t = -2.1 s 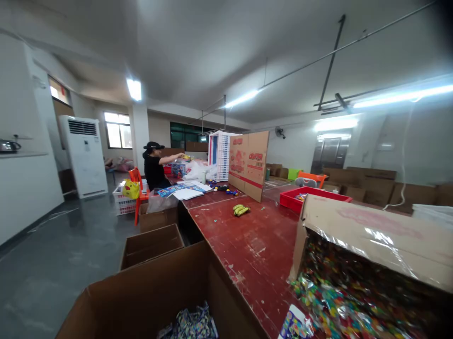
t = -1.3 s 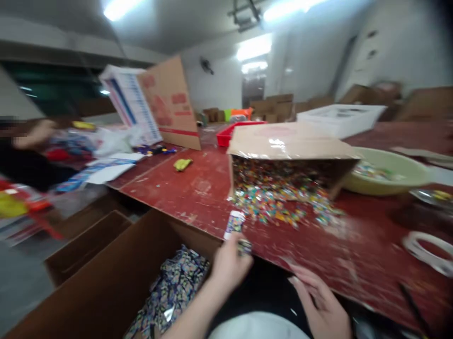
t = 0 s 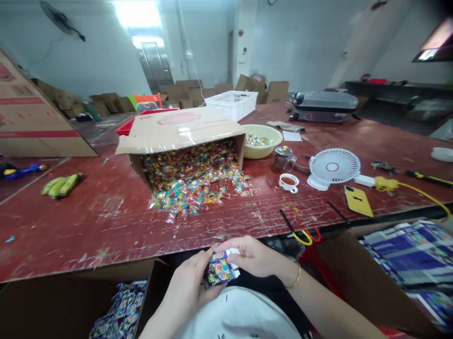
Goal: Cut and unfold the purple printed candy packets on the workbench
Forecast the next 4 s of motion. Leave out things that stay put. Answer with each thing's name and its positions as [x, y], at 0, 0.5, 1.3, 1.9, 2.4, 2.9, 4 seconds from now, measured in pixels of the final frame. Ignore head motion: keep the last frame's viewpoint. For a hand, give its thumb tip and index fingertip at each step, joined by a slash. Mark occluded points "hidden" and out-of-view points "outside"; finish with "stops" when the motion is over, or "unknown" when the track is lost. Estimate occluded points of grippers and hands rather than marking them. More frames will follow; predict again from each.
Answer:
small purple candy box: [221, 267] [228, 252] [221, 249] [219, 232] [198, 248] [203, 228] [215, 234]
clear packet of colorful candy: hidden hidden hidden hidden [221, 191] [227, 219] [215, 226]
left hand: [222, 286]/[217, 252] [233, 269]/[223, 240] [229, 251]/[209, 227] [219, 234]/[204, 222] [208, 237]/[204, 232] [221, 226]/[211, 222] [222, 242]/[211, 229]
right hand: [229, 263]/[213, 253] [233, 235]/[233, 241] [226, 240]/[221, 238] [231, 237]/[226, 237] [222, 193]/[216, 189] [231, 220]/[228, 213] [221, 221]/[220, 226]

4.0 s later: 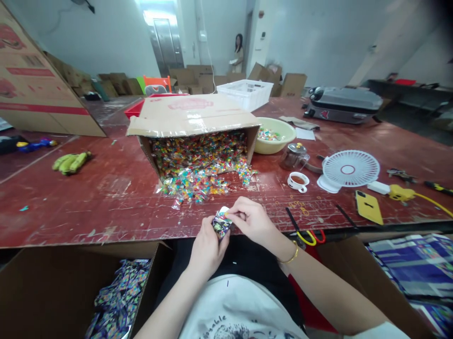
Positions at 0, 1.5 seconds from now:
right hand: [231, 212]/[228, 217] [223, 238]/[221, 220]

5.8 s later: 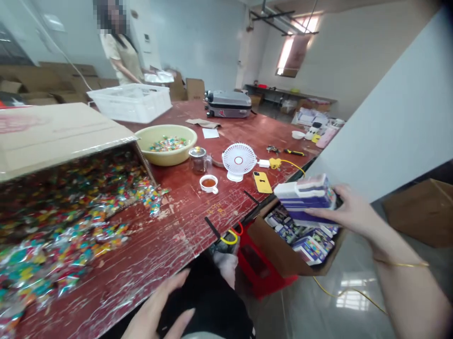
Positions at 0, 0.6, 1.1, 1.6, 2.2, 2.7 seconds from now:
scissors with yellow and red handles: [224, 235] [224, 235] [223, 240] [252, 299] [177, 319] [184, 297]
stack of flat purple candy cartons: [306, 200] [143, 275] [154, 272] [152, 276] stops
white paper band: [304, 195] [142, 264] [151, 263] [149, 269] [150, 268] [147, 266]
left hand: [189, 314]/[188, 272] [142, 269]/[104, 252] [158, 278]/[137, 278] [155, 281]/[136, 283] [139, 278]/[138, 284] [138, 278]/[138, 279]
right hand: [304, 210]/[313, 198] [242, 198]/[241, 197] [234, 238]/[233, 236] [266, 315]/[259, 336] [160, 314]/outside [171, 301]/[193, 311]

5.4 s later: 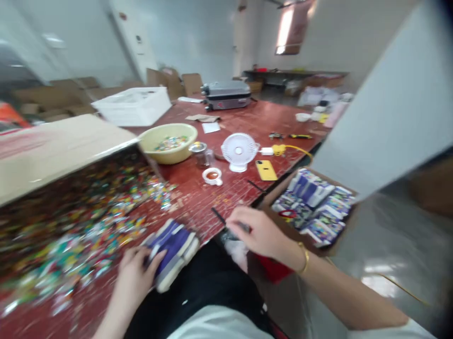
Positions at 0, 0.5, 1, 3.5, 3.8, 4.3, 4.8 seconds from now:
stack of flat purple candy cartons: [171, 252] [161, 264] [166, 259] [164, 241] [164, 241] [163, 242] [153, 247]
white paper band: [161, 242] [131, 279] [120, 280] [121, 253] stops
left hand: [163, 254]/[153, 259] [137, 282]/[142, 285] [132, 275]/[137, 278] [166, 241]/[133, 237] [166, 241]/[132, 237] [166, 242]/[130, 237] [162, 246]/[128, 240]
right hand: [233, 222]/[229, 225] [171, 245]/[168, 235] [186, 236]/[188, 229] [165, 234]/[170, 220] [164, 233]/[171, 221] [164, 233]/[170, 221] [167, 238]/[170, 213]

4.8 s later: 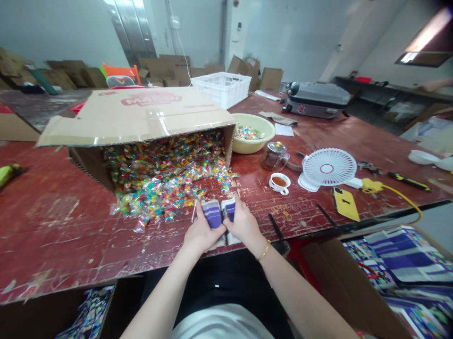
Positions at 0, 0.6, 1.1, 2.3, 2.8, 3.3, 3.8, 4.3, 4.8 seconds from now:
stack of flat purple candy cartons: [213, 218] [191, 238] [38, 273] [123, 248] [145, 252] [152, 246] stops
stack of flat purple candy cartons: [230, 217] [257, 224] [222, 283] [148, 327] [196, 299] [226, 293] [393, 298] [369, 276] [277, 285]
white paper band: [195, 211] [195, 211] [195, 211] [213, 259] [217, 264] [193, 306] [281, 287] hidden hidden
left hand: [224, 223]/[196, 202] [187, 230]/[204, 226] [50, 255]/[62, 253] [132, 236]/[125, 222] [185, 239]/[150, 225] [192, 239]/[212, 239] [298, 298]/[293, 296] [273, 240]/[278, 247] [269, 275]/[259, 251]
right hand: [227, 218]/[235, 196] [262, 198]/[256, 193] [242, 224]/[232, 222] [229, 238]/[229, 237] [232, 245]/[232, 244] [227, 272]/[217, 253] [367, 294]/[334, 268] [349, 278]/[326, 262] [263, 274]/[265, 243]

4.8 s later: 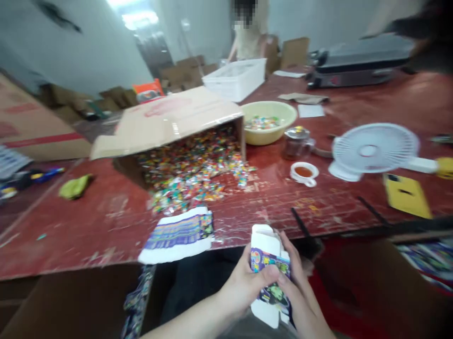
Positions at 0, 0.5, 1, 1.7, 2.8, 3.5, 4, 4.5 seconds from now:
stack of flat purple candy cartons: [178, 234] [178, 234] [178, 234] [208, 230] [217, 225] [205, 230] [203, 225] hidden
stack of flat purple candy cartons: [269, 275] [102, 258] [97, 259] [143, 251] [105, 263] stops
single flat purple candy carton: hidden hidden hidden hidden [234, 226] [224, 226] [217, 227] [217, 210]
left hand: [275, 266]/[270, 244] [121, 238]/[125, 230] [130, 232]/[141, 226] [216, 216]/[195, 207] [239, 240]/[221, 210] [209, 241]/[199, 215] [226, 237]/[215, 215] unknown
right hand: [273, 266]/[279, 236] [206, 280]/[207, 255] [208, 264]/[210, 243] [221, 217]/[223, 206] [234, 210]/[236, 206] unknown

